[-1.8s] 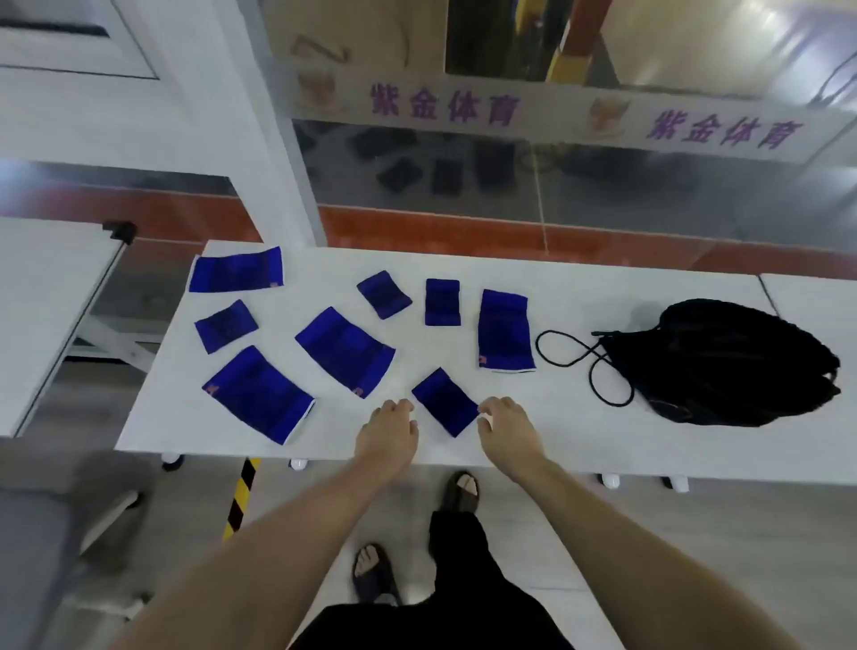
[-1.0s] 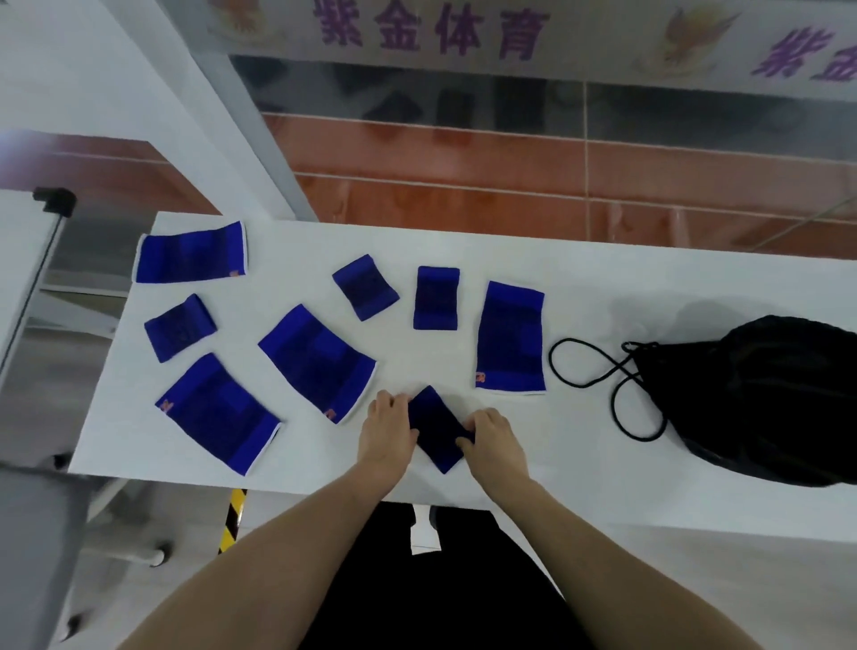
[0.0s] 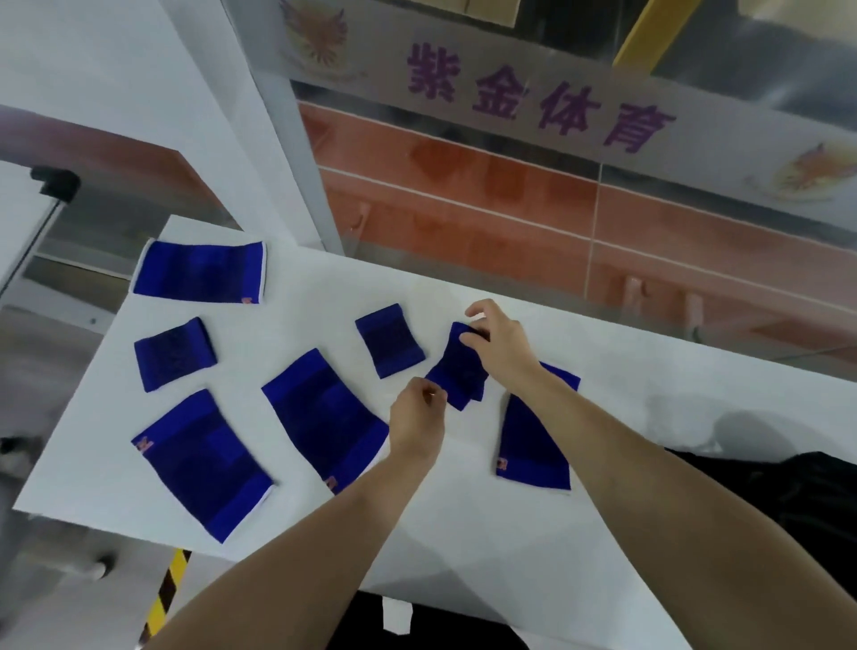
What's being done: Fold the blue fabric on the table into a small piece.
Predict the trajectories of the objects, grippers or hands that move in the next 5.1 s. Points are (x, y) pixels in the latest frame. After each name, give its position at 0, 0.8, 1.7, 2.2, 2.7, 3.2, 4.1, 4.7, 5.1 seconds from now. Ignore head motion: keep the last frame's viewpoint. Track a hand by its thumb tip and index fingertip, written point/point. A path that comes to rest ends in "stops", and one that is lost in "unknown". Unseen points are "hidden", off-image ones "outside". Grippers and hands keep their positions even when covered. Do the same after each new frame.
small blue fabric wristband: (458, 371) (470, 365) (463, 367) (460, 373) (459, 377) (459, 380) (455, 391) (461, 383) (462, 382)
small blue fabric wristband: (465, 351) hidden hidden hidden hidden hidden (454, 383) (461, 383) (462, 382)
left hand: (436, 390)/(436, 388) (470, 395)/(449, 363) (468, 391)/(445, 372) (456, 385)/(446, 379) (441, 392)/(437, 372) (444, 400)/(439, 381) (437, 407)/(439, 394) (434, 397)/(443, 374) (426, 420)/(450, 375)
right hand: (469, 331)/(469, 316) (474, 349)/(479, 328) (483, 338)/(483, 336) (480, 353)/(483, 356) (477, 346)/(480, 351) (474, 357)/(475, 350) (476, 406)/(474, 391) (473, 381)/(478, 366) (480, 382)/(479, 362)

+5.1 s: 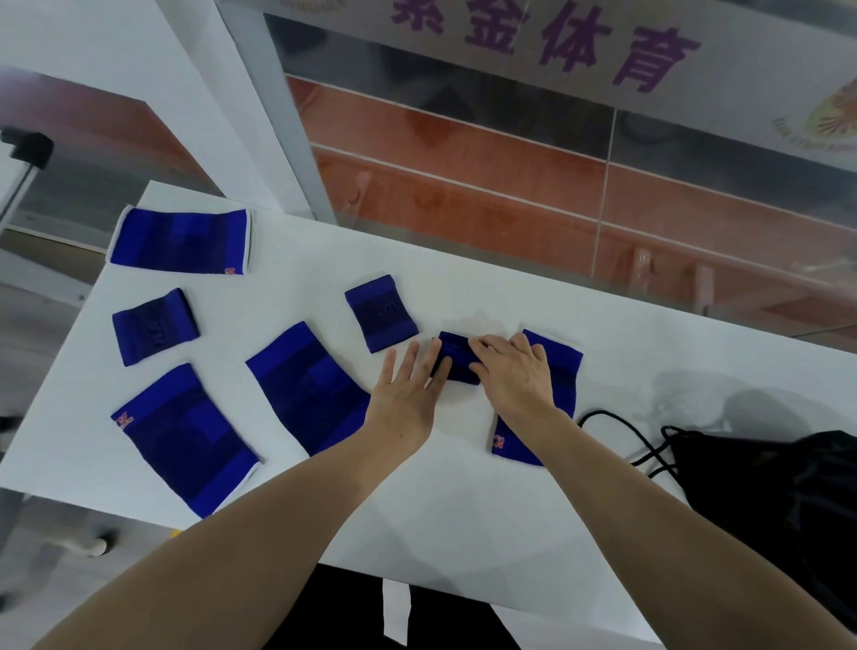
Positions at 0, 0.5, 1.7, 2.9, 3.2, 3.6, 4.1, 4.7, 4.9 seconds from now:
small blue fabric wristband: (382, 312) (382, 312) (362, 329) (164, 339) (161, 325) (182, 331) stops
left hand: (419, 397)/(445, 349) (428, 387)/(443, 347) (326, 319)/(326, 287) (94, 341)/(91, 318) (84, 325)/(71, 312) (116, 339)/(104, 317) (109, 322)/(103, 316) (146, 370)/(143, 327) (136, 363)/(136, 326)
right hand: (476, 357)/(476, 336) (474, 356)/(474, 338) (391, 317)/(390, 320) (160, 311)/(160, 299) (152, 292)/(158, 275) (172, 309)/(172, 283) (176, 312)/(171, 294) (160, 310)/(176, 308) (152, 308)/(169, 307)

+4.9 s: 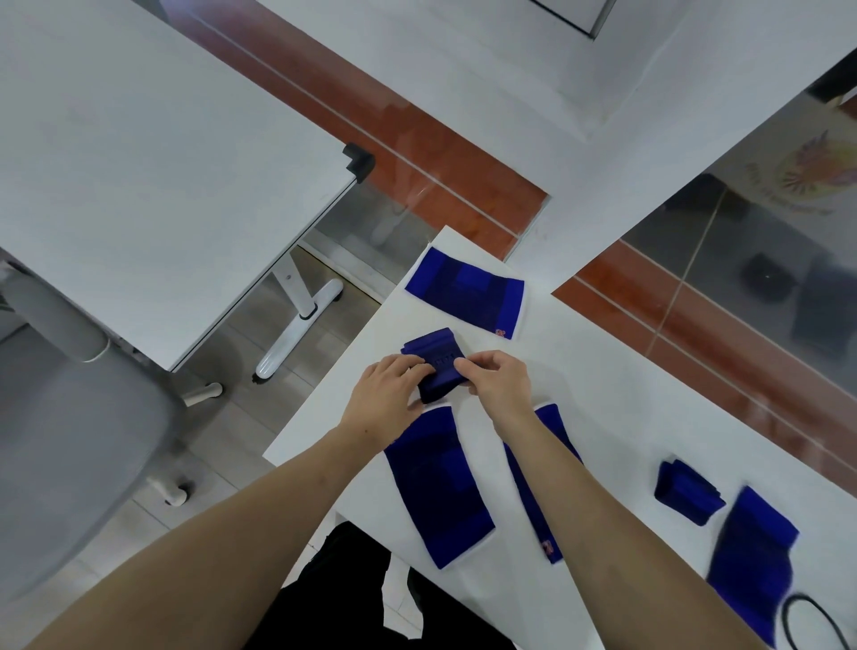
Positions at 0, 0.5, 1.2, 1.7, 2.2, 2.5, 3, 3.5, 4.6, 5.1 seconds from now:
small blue fabric wristband: (431, 346) (429, 359) (429, 363) (431, 364) (435, 369) stops
large blue fabric sleeve: (466, 292) (466, 292) (466, 292) (466, 292) (466, 292) (466, 292) (466, 293) (519, 327) (456, 472) (438, 483)
left hand: (429, 397)/(435, 363) (405, 374)/(411, 356) (411, 352)/(418, 339) (415, 357)/(416, 345) (426, 360)/(422, 351) (426, 357)/(424, 342) (415, 346)/(412, 334) (503, 334)/(501, 290) (437, 482)/(429, 447) (425, 511)/(383, 449)
right hand: (460, 355)/(467, 357) (445, 383)/(446, 368) (443, 360)/(446, 348) (446, 366)/(446, 350) (449, 369)/(452, 353) (477, 339)/(482, 328) (506, 332)/(506, 331) (564, 318)/(562, 315) (487, 484)/(481, 459) (461, 478)/(461, 427)

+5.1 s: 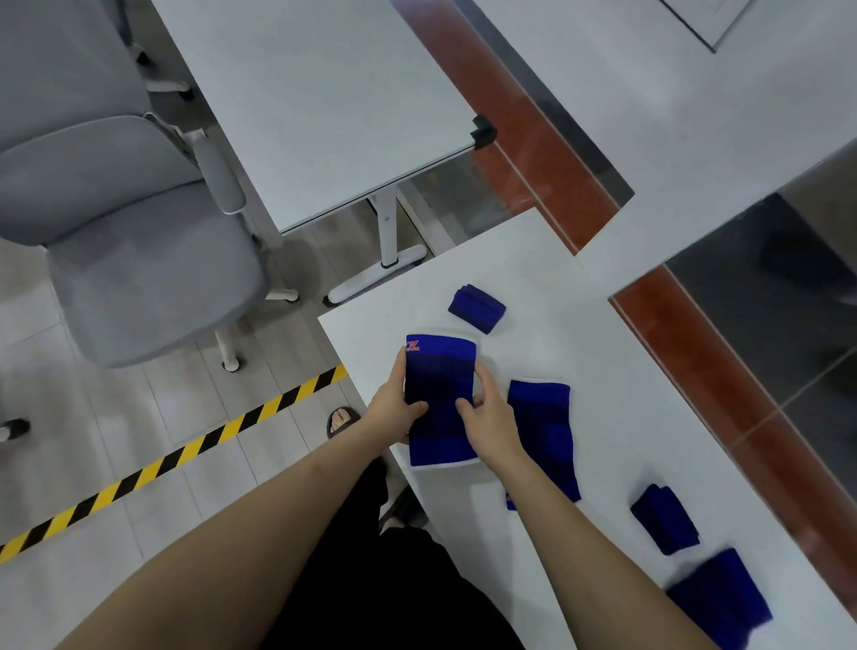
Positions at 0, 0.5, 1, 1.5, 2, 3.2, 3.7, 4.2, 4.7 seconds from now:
large blue fabric sleeve: (441, 398) (439, 397) (440, 399) (449, 393) (461, 347) (453, 376) (459, 376) (453, 378) (449, 379)
large blue fabric sleeve: hidden hidden hidden (449, 395) (459, 351) (453, 376) (459, 376) (452, 377) (449, 379)
large blue fabric sleeve: (545, 436) (545, 436) (545, 436) (545, 436) (545, 436) (545, 436) (545, 436) (545, 436) (553, 461)
left hand: (422, 403)/(410, 341) (418, 405)/(407, 360) (418, 365)/(406, 357) (426, 364)/(440, 359) (423, 350)/(433, 340) (421, 374)/(430, 352) (460, 389)/(464, 357) (463, 395)/(468, 360) (508, 467)/(530, 449)
right hand: (461, 397)/(478, 359) (463, 401)/(480, 366) (463, 401)/(474, 370) (476, 358)/(468, 354) (483, 363)/(482, 340) (480, 372)/(485, 377) (489, 383)/(502, 371) (536, 433)/(536, 423) (572, 511)/(573, 495)

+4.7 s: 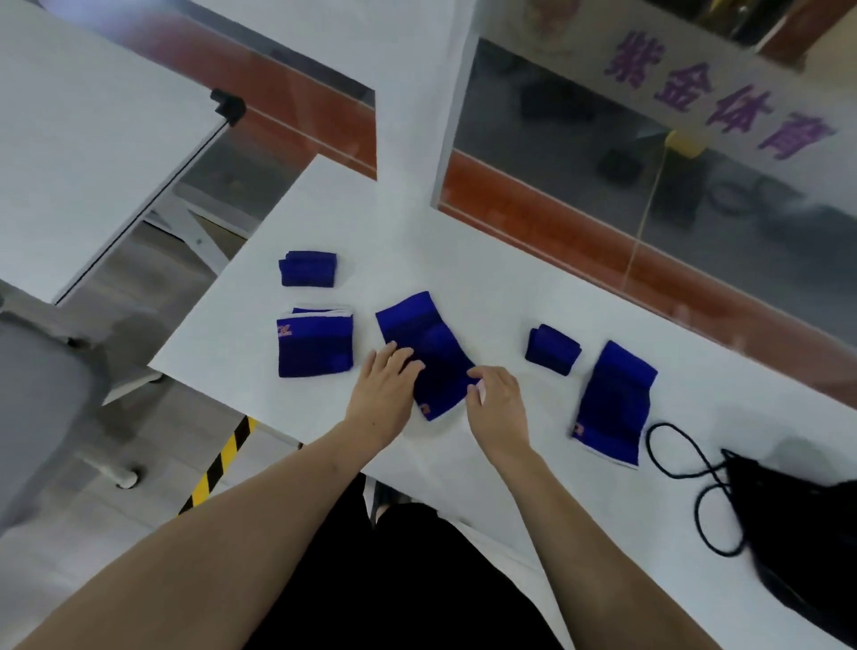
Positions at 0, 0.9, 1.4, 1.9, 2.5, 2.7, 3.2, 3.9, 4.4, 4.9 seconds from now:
large blue fabric sleeve: (428, 352) (473, 390) (469, 401) (509, 503) (509, 503) hidden hidden hidden (486, 337) (451, 370)
large blue fabric sleeve: (615, 402) (587, 421) (582, 420) (501, 394) (449, 379) (437, 394) (433, 400) (432, 400) (466, 336) (444, 372)
left hand: (408, 386)/(419, 360) (437, 415)/(450, 385) (421, 417)/(439, 383) (486, 398)/(486, 378) (419, 328)/(429, 338) (410, 343)/(401, 360) (404, 351)/(405, 355) (420, 369)/(419, 370) (443, 314)/(457, 312) (413, 383)/(422, 378)
right hand: (475, 386)/(470, 373) (539, 450)/(535, 418) (526, 434)/(524, 434) (524, 364)/(522, 364) (482, 395)/(485, 388) (470, 413)/(475, 408) (462, 420)/(469, 416) (462, 419)/(470, 407) (513, 324)/(504, 324) (480, 390)/(477, 384)

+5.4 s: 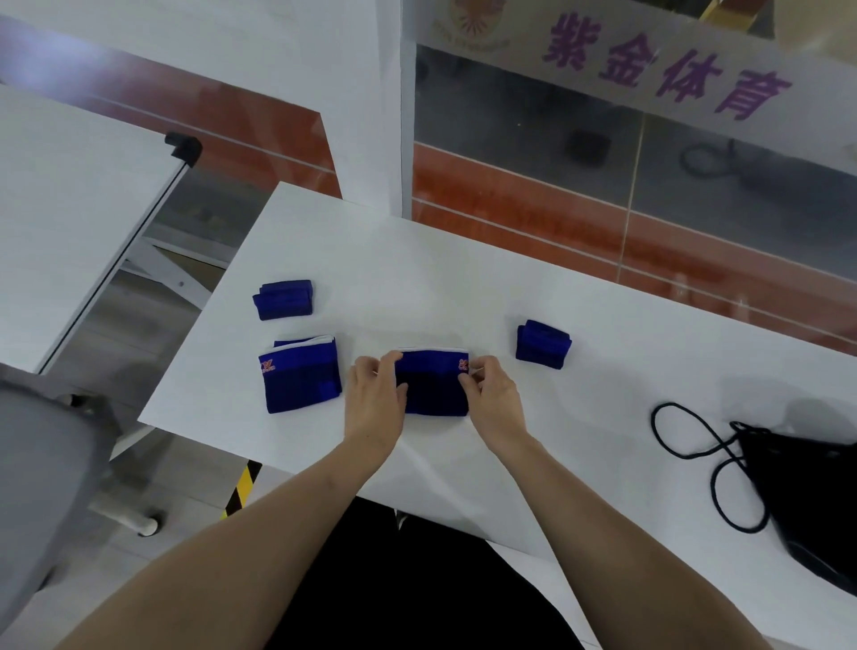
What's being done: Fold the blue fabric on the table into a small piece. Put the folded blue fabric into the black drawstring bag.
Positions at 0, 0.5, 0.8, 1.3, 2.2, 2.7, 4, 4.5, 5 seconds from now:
small blue fabric wristband: (542, 344) (542, 344) (542, 344) (531, 339) (442, 292) (387, 298) outside outside outside
small blue fabric wristband: (542, 344) (542, 344) (542, 344) (531, 339) (442, 292) (387, 298) outside outside outside
small blue fabric wristband: (284, 299) (284, 299) (284, 299) (284, 299) (284, 299) (296, 300) (800, 512) outside outside
small blue fabric wristband: (284, 299) (284, 299) (284, 299) (284, 299) (284, 299) (296, 300) (800, 512) outside outside
left hand: (400, 387)/(395, 355) (432, 394)/(425, 352) (432, 386)/(428, 348) (440, 358)/(439, 344) (332, 312)/(334, 296) (281, 321)/(290, 280) (783, 523)/(773, 458) outside outside
right hand: (465, 373)/(469, 370) (456, 397)/(460, 365) (463, 384)/(466, 360) (537, 367)/(538, 323) (440, 302)/(453, 280) (387, 310)/(404, 287) outside outside outside

